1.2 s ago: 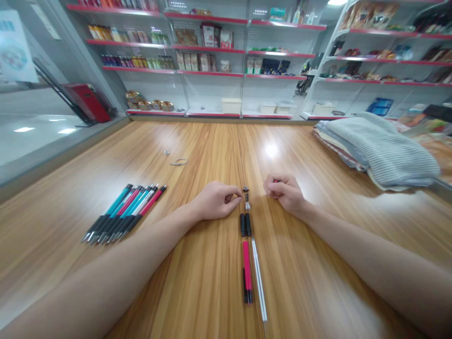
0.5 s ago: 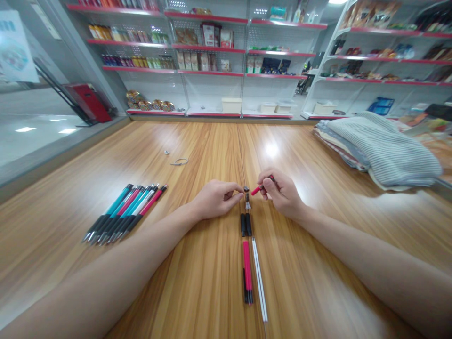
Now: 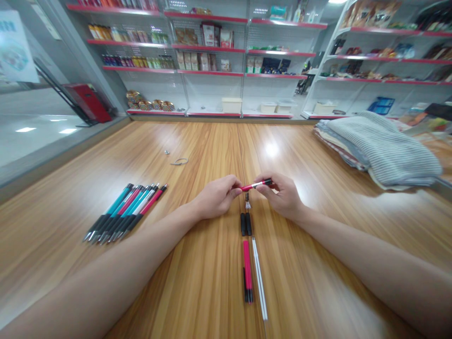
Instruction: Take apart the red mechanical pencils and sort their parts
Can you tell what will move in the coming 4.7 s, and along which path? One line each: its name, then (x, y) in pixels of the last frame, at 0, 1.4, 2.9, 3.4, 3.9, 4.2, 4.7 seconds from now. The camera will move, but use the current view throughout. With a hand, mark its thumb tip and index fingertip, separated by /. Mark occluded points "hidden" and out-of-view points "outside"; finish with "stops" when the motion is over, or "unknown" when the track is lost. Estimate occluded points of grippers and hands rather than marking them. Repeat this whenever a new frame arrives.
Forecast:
red pencil barrel with white label: (256, 186) (236, 176) (229, 266) (235, 275) (235, 273) stops
left hand: (240, 190)/(240, 193) (227, 171)/(228, 175) (223, 303)/(223, 257) (232, 320)/(229, 265) (237, 320)/(230, 265) (240, 322)/(233, 265) (242, 315)/(234, 264)
right hand: (258, 187)/(256, 184) (260, 187)/(262, 193) (268, 181)/(268, 187) stops

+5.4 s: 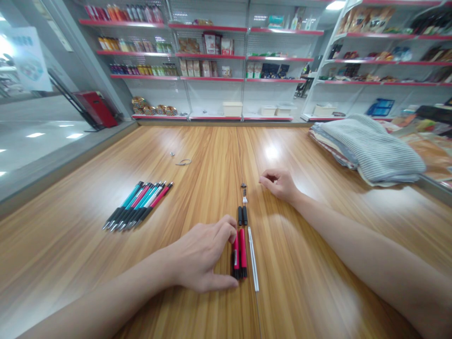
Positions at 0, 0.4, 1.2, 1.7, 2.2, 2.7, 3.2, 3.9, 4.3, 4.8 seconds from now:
red mechanical pencil: (153, 204) (153, 204) (153, 204) (153, 204) (162, 197) (169, 191) (220, 189) (233, 183) stops
white mechanical pencil: (150, 202) (150, 202) (150, 202) (150, 202) (156, 193) (162, 185) (159, 206) stops
black pencil grip: hidden hidden hidden hidden hidden hidden (228, 191) (247, 185) stops
left hand: (238, 287)/(233, 246) (238, 287)/(233, 247) (238, 287)/(233, 245) (233, 297)/(231, 248) (180, 196)/(172, 192) (166, 197)/(165, 195) (217, 196)/(225, 190) (225, 188)/(222, 183) (222, 182)/(222, 181) (220, 180)/(220, 181)
right hand: (262, 179)/(262, 185) (261, 180)/(262, 185) (261, 180)/(262, 185) (262, 179)/(263, 185) (259, 179)/(260, 185) (260, 188)/(263, 195) (260, 186)/(262, 192) (243, 191)/(242, 190) (249, 189)/(248, 188) (250, 187)/(254, 191)

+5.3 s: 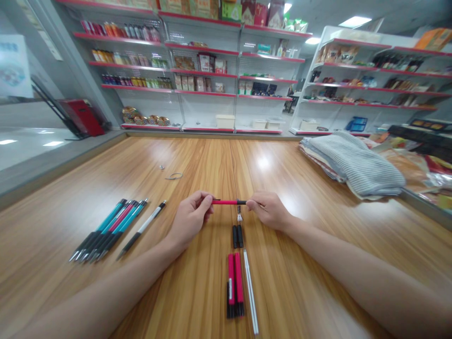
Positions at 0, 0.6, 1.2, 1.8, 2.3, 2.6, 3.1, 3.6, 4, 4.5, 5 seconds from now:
red mechanical pencil: (227, 202) (229, 203) (230, 200) (230, 201) (230, 203) (230, 203) (230, 202) (230, 203) (227, 204) (227, 204) (215, 192)
black pencil grip: (242, 202) (243, 201) (245, 199) (244, 200) (244, 201) (245, 201) (246, 199) (245, 200) (242, 202) (244, 200) (229, 185)
left hand: (213, 197)/(216, 201) (213, 200)/(217, 198) (216, 202)/(216, 199) (219, 207)/(217, 201) (217, 203)/(216, 202) (218, 207)/(220, 207) (220, 206)/(219, 207) (221, 208)/(223, 205) (216, 204)/(210, 216) (221, 207)/(220, 206) (206, 194)/(206, 205)
right hand: (249, 202)/(251, 212) (251, 200)/(253, 209) (252, 198)/(256, 210) (252, 198)/(255, 211) (251, 198)/(255, 211) (251, 196)/(256, 210) (252, 193)/(260, 209) (251, 195)/(258, 209) (250, 198)/(253, 209) (252, 197)/(256, 208) (252, 191)/(249, 194)

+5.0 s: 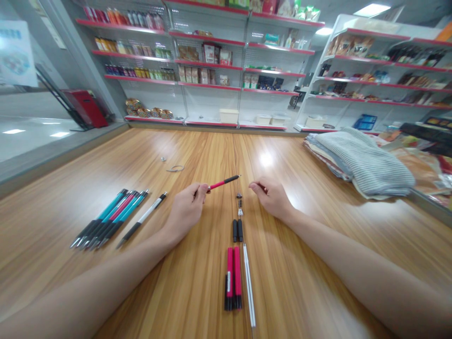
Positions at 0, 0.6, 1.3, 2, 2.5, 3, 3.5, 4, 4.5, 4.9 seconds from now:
red mechanical pencil: (215, 186) (209, 178) (209, 179) (209, 179) (209, 178) (210, 178) (210, 178) (210, 178) (214, 184) (225, 195)
black pencil grip: (231, 179) (220, 166) (221, 167) (222, 168) (222, 167) (222, 167) (223, 167) (223, 167) (229, 174) (243, 190)
left hand: (207, 187)/(207, 198) (202, 183)/(203, 191) (203, 183)/(204, 191) (203, 184)/(204, 192) (203, 183)/(204, 191) (203, 183)/(204, 191) (203, 183)/(204, 192) (204, 182)/(205, 192) (209, 186)/(208, 196) (217, 195)/(216, 203)
right hand: (253, 186)/(251, 190) (251, 192)/(245, 192) (250, 193)/(247, 193) (254, 192)/(250, 192) (249, 195)/(244, 195) (247, 197)/(241, 196) (246, 197)/(241, 195) (247, 196)/(240, 194) (247, 197)/(242, 189) (244, 197)/(242, 184)

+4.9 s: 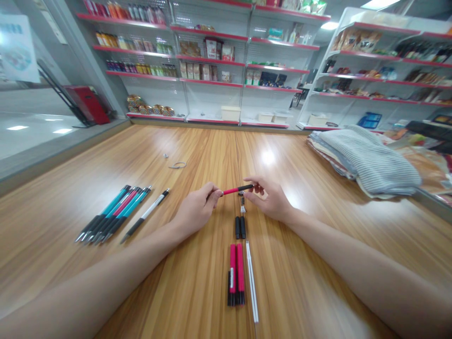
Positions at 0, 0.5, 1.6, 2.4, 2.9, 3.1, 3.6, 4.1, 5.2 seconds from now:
red mechanical pencil: (228, 192) (230, 195) (230, 196) (229, 200) stops
black pencil grip: (246, 187) (246, 194) (246, 194) (241, 200) stops
left hand: (220, 192)/(218, 200) (227, 199)/(225, 199) (226, 198)/(222, 207) (228, 203)/(227, 206) (231, 204)/(227, 204) (230, 204)/(225, 206) (230, 204)/(224, 206) (230, 204)/(224, 206) (230, 207)/(228, 209)
right hand: (247, 195)/(245, 181) (247, 196)/(242, 194) (249, 196)/(243, 195) (242, 204)/(242, 201) (242, 204)/(244, 204) (242, 205)/(242, 202) (243, 204)/(244, 203) stops

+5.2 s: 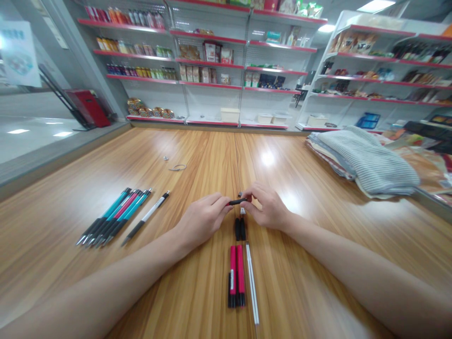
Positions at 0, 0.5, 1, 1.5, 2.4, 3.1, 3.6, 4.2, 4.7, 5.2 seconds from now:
black pencil grip: (238, 202) (238, 201) (239, 201) (240, 200) (241, 199) (241, 199) (242, 201) (246, 191) (268, 181) (261, 185)
left hand: (230, 208)/(228, 211) (230, 208)/(228, 211) (229, 208)/(229, 210) (227, 207)/(227, 211) (226, 207)/(229, 206) (228, 207)/(225, 211) (224, 205)/(222, 212) (219, 200)/(219, 207) (223, 201)/(222, 205) (221, 202)/(219, 208)
right hand: (244, 204)/(245, 202) (244, 206)/(243, 202) (245, 205)/(243, 201) (244, 204)/(243, 200) (246, 204)/(240, 198) (247, 203)/(241, 198) (249, 199)/(244, 197) (250, 197)/(245, 192) (263, 182)/(263, 178) (257, 187)/(255, 189)

